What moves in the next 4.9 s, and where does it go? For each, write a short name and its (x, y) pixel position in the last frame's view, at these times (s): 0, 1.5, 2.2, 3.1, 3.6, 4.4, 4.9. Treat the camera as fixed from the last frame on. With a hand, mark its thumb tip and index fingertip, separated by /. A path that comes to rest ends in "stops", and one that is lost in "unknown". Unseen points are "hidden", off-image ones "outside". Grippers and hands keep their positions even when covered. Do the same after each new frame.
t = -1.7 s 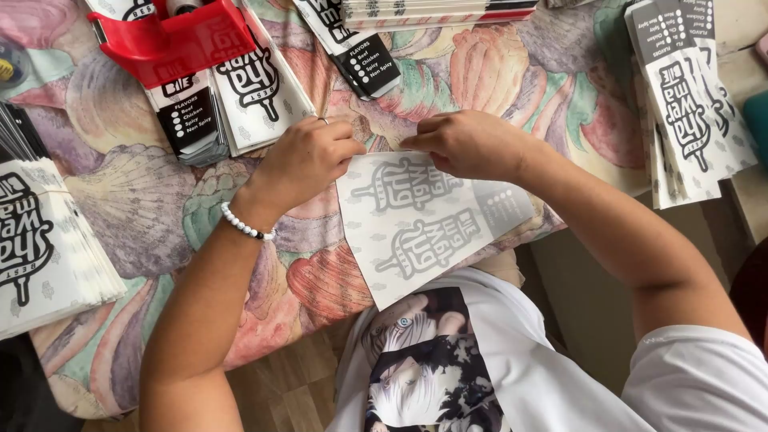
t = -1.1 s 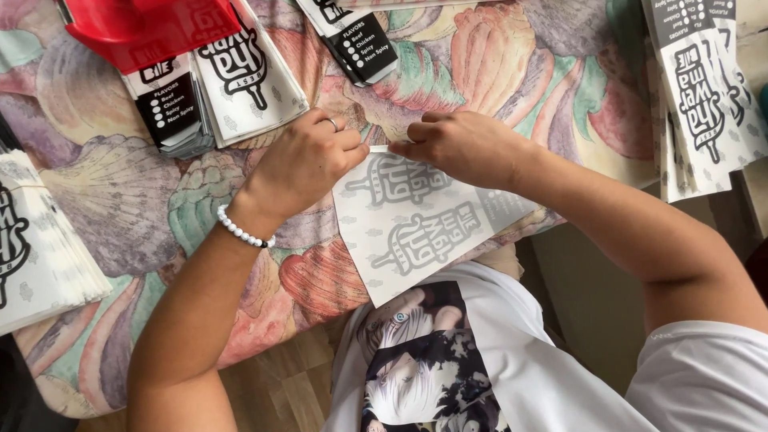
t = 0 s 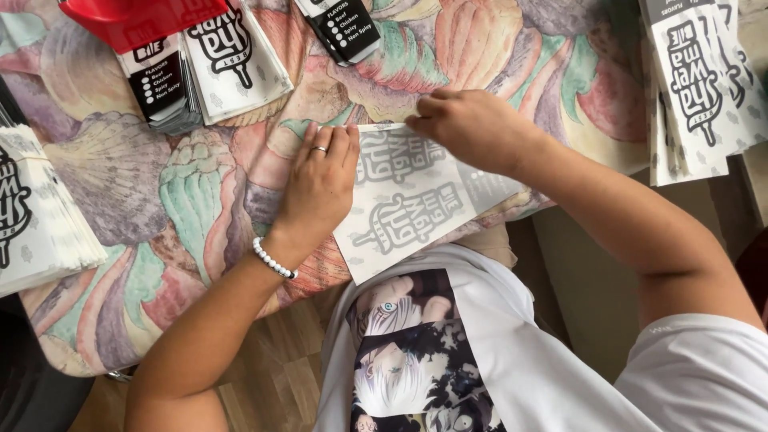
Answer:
left hand: (347, 158)/(353, 127) (348, 154)/(380, 128) (352, 153)/(383, 131) (335, 151)/(358, 131) (337, 156)/(362, 133) (342, 148)/(362, 132) (394, 159)/(386, 128)
right hand: (431, 126)/(417, 129) (465, 129)/(420, 120) (497, 129)/(511, 135) (472, 132)/(470, 131) (391, 144)/(387, 141) (409, 141)/(410, 142) (483, 134)/(481, 127)

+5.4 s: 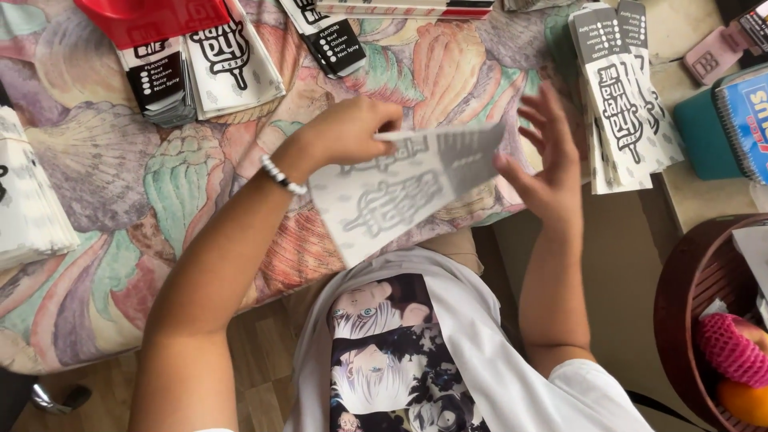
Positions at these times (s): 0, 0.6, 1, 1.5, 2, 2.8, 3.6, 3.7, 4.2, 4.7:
printed shawarma paper wrapper: (406, 186) (431, 103) (449, 136) (407, 132) (388, 131) (406, 134) (401, 142) stops
left hand: (388, 158)/(389, 144) (376, 121)/(377, 109) (299, 161)/(362, 103) (331, 129)/(330, 115) (307, 122)/(315, 116) (339, 184)/(344, 180) stops
right hand: (490, 160)/(548, 84) (453, 124)/(460, 108) (489, 106)/(518, 105) (391, 87)/(398, 95) (388, 149)/(384, 151) (374, 189)/(367, 183) (382, 171)/(374, 172) (382, 170)/(374, 172) (406, 167)/(402, 167) (425, 162)/(423, 165)

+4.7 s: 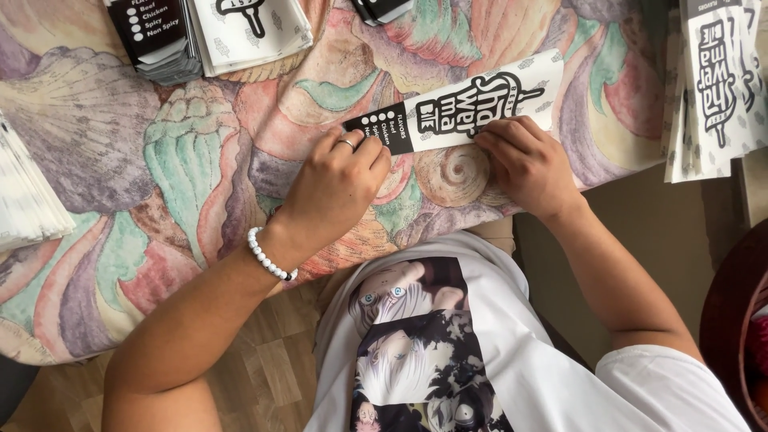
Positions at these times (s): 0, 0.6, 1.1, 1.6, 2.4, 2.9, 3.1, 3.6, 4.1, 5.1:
left hand: (379, 162)/(381, 157) (379, 159)/(382, 156) (370, 160)/(383, 149) (370, 176)/(399, 153) (385, 162)/(403, 146) (380, 161)/(406, 144) (374, 154)/(405, 143) (385, 178)/(429, 148) (368, 157)/(371, 147) (367, 176)/(386, 134)
right hand: (483, 138)/(479, 141) (505, 136)/(502, 135) (517, 136)/(513, 134) (491, 145)/(486, 143) (497, 144)/(480, 133) (446, 98)/(431, 85) (519, 53)/(507, 53) (486, 143)/(475, 135) (533, 134)/(516, 133) (444, 128)/(421, 101)

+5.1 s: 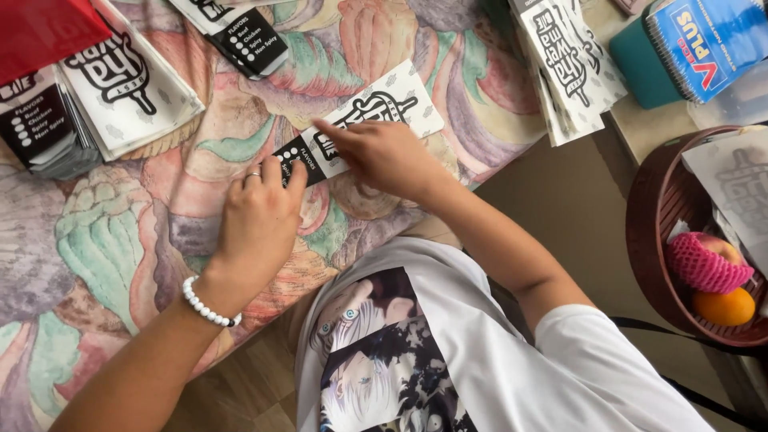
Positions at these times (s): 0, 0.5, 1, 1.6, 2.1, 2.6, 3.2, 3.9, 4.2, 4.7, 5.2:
left hand: (292, 211)/(295, 168) (266, 177)/(270, 150) (285, 179)/(299, 150) (302, 182)/(331, 158) (333, 209)/(341, 168) (330, 210)/(338, 176) (336, 209)/(330, 176) (350, 227)/(345, 170) (339, 205)/(329, 166) (328, 216)/(338, 180) (332, 213)/(324, 183)
right hand: (344, 149)/(315, 131) (381, 68)/(374, 80) (343, 164)/(319, 141) (399, 163)/(396, 143) (357, 191)/(362, 164) (414, 147)/(419, 146) (328, 140)/(319, 114) (390, 180)/(369, 171) (437, 154)/(421, 143) (433, 152)/(419, 144) (365, 191)/(356, 189)

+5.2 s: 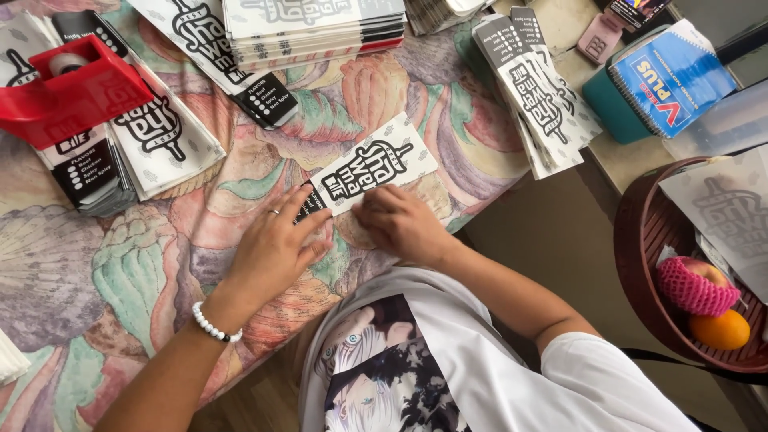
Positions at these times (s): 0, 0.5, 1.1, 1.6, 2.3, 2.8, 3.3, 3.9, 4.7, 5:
printed shawarma paper wrapper: (358, 173) (357, 173) (393, 180) (388, 186) (388, 213) (367, 153) (435, 139) (513, 97) stops
left hand: (336, 243)/(329, 217) (317, 196)/(308, 174) (336, 204)/(341, 200) (326, 201)/(330, 202) (337, 217)/(322, 225) (304, 167)/(281, 175) (287, 153)/(268, 159) (317, 41)/outside (274, 50)/(272, 19) (273, 50)/(272, 19)
right hand: (366, 223)/(358, 222) (412, 198)/(401, 189) (351, 231)/(348, 201) (465, 152)/(463, 155) (379, 203)/(391, 199) (496, 112)/(496, 99) (463, 109)/(454, 116) (645, 33)/(647, 20) (661, 25)/outside (647, 32)/(639, 24)

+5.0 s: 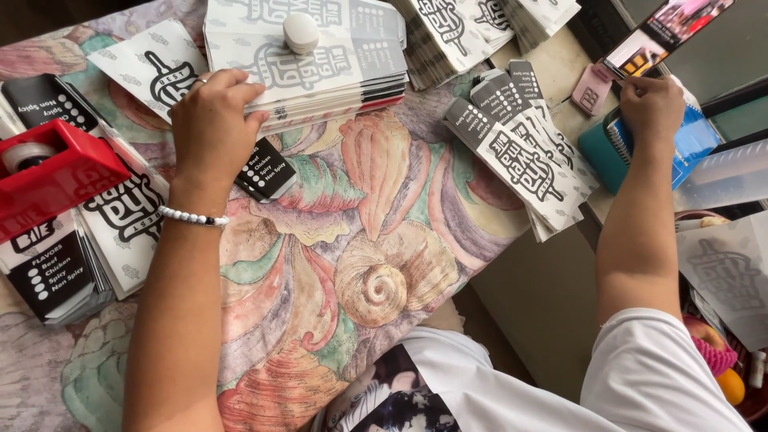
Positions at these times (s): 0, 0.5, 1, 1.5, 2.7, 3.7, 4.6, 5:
left hand: (261, 116)/(260, 85) (261, 114)/(259, 83) (266, 95)/(262, 99) (258, 86)/(253, 81) (246, 75)/(229, 78) (243, 78)/(226, 81) (236, 79)/(227, 73) (229, 73)/(205, 57)
right hand: (633, 87)/(625, 78) (631, 93)/(620, 81) (633, 46)/(619, 34) (274, 87)/(275, 86) (299, 61)/(297, 66) (271, 73)/(274, 71) (262, 87)/(272, 84) (267, 76)/(270, 77)

